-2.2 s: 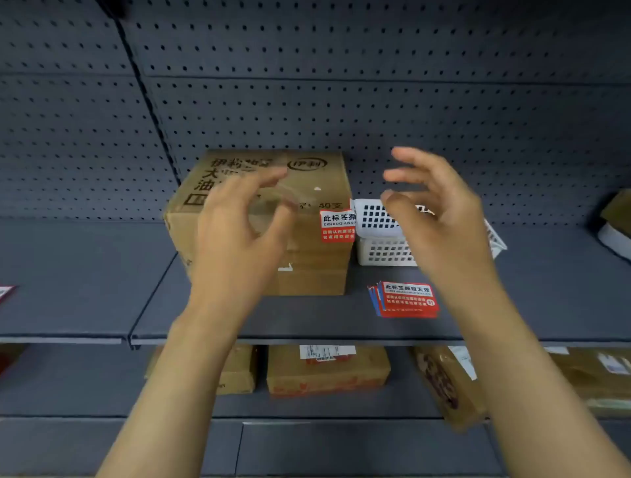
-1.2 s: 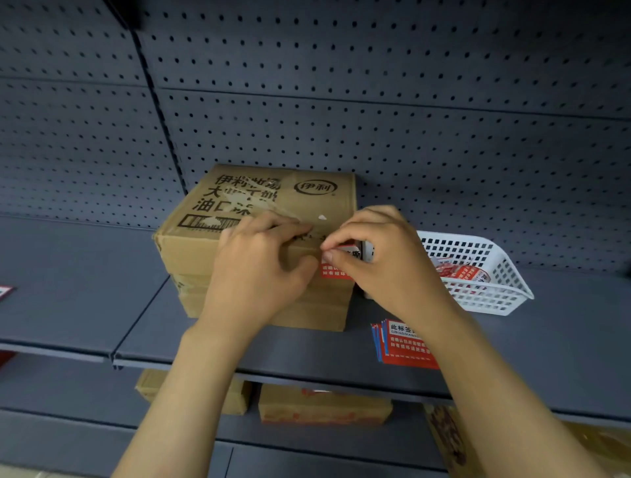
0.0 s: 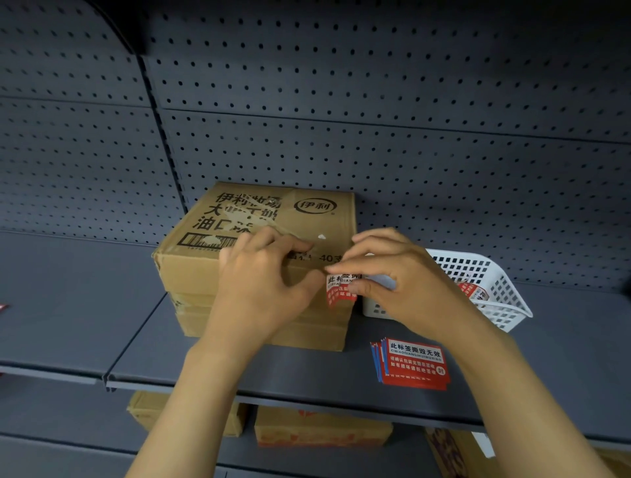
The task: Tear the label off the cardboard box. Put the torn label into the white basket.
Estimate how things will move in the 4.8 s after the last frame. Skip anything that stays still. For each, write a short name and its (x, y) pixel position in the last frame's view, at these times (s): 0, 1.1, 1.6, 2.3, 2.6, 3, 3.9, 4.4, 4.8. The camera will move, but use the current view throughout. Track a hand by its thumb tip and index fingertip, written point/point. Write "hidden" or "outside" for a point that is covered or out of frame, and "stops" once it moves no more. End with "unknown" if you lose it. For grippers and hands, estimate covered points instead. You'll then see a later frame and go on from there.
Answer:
old red and white label: (342, 289) (438, 211) (410, 216) (476, 216) (465, 240) (471, 259) (440, 259) (440, 286) (440, 286)
left hand: (319, 269)/(312, 245) (321, 267)/(318, 249) (397, 228)/(376, 169) (467, 227)/(447, 163) (468, 230)/(470, 187) (463, 242)/(460, 252) (413, 247)/(425, 229) (414, 261)/(434, 237) (419, 311)/(440, 304)
right hand: (347, 286)/(323, 259) (456, 199)/(467, 176) (416, 217)/(429, 182) (461, 248)/(470, 201) (472, 239)/(470, 229) (482, 243)/(501, 224) (452, 249)/(444, 248) (456, 260)/(456, 256) (431, 327)/(430, 320)

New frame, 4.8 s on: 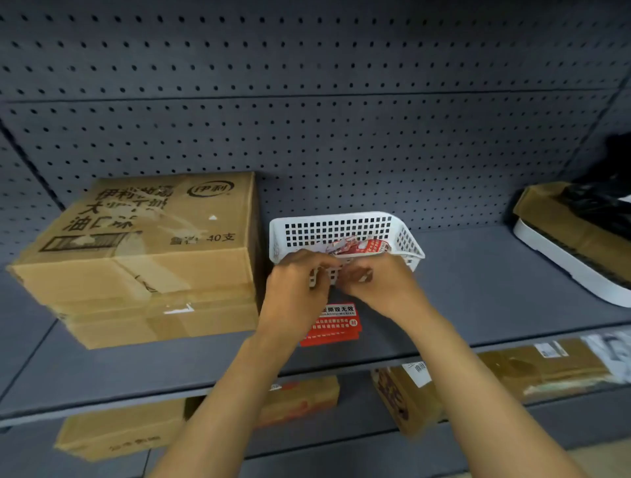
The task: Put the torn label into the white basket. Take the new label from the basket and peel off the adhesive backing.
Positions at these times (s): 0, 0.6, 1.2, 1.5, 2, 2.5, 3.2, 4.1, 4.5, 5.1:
new red and white label: (333, 320) (332, 314) (349, 278) (359, 255) (324, 232) (308, 215) (357, 207) (460, 194) (436, 197) (333, 203)
white label backing paper: hidden hidden hidden hidden hidden hidden (319, 208) (333, 222) (326, 244) hidden
left hand: (320, 273)/(337, 262) (320, 317)/(312, 285) (316, 281)/(317, 274) (319, 249)/(330, 255) (316, 224)/(328, 230) (316, 226)/(322, 231) (277, 201)/(288, 211) (323, 203)/(324, 212) (331, 215)/(334, 206) (332, 209)/(337, 189)
right hand: (335, 285)/(335, 279) (335, 318)/(345, 297) (363, 258)/(360, 260) (373, 231)/(367, 233) (328, 223)/(324, 218) (334, 219)/(324, 215) (386, 202)/(375, 210) (491, 193)/(480, 195) (462, 194)/(450, 196) (350, 198)/(337, 199)

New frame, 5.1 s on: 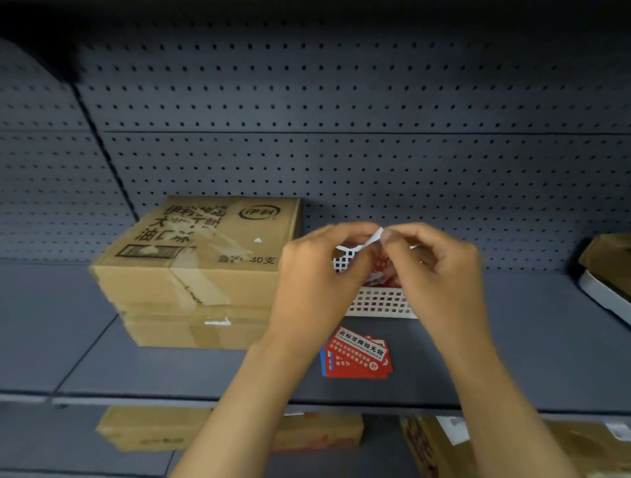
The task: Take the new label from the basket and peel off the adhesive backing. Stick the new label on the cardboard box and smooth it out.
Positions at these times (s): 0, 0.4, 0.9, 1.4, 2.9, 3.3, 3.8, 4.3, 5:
new red and white label: (373, 239) (244, 267) (109, 312) (129, 326) (192, 316) (195, 314) (190, 314) (183, 316) (182, 315)
left hand: (371, 245)/(377, 226) (221, 252)/(225, 236) (94, 308)/(72, 248) (118, 316)/(113, 281) (177, 311)/(169, 309) (181, 305)/(170, 308) (175, 307)/(137, 307) (177, 300)/(126, 253) (171, 305)/(135, 260)
right hand: (390, 236)/(376, 236) (280, 255)/(303, 246) (153, 308)/(157, 319) (162, 328)/(168, 329) (213, 313)/(224, 318) (214, 310)/(227, 317) (216, 311)/(232, 322) (179, 302)/(214, 335) (198, 305)/(229, 340)

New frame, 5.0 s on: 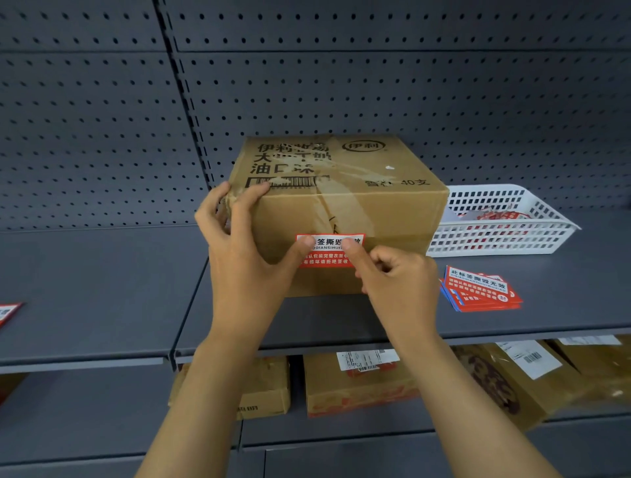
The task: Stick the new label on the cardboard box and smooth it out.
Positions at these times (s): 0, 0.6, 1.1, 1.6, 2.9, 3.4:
left hand: (311, 241)/(269, 191) (301, 253)/(269, 191) (317, 262)/(267, 188) (317, 266)/(259, 188) (287, 265)/(262, 188) (272, 201)/(271, 194)
right hand: (348, 237)/(366, 279) (360, 241)/(382, 284) (331, 254)/(368, 287) (345, 257)/(373, 291) (374, 258)/(398, 298) (426, 222)/(437, 287)

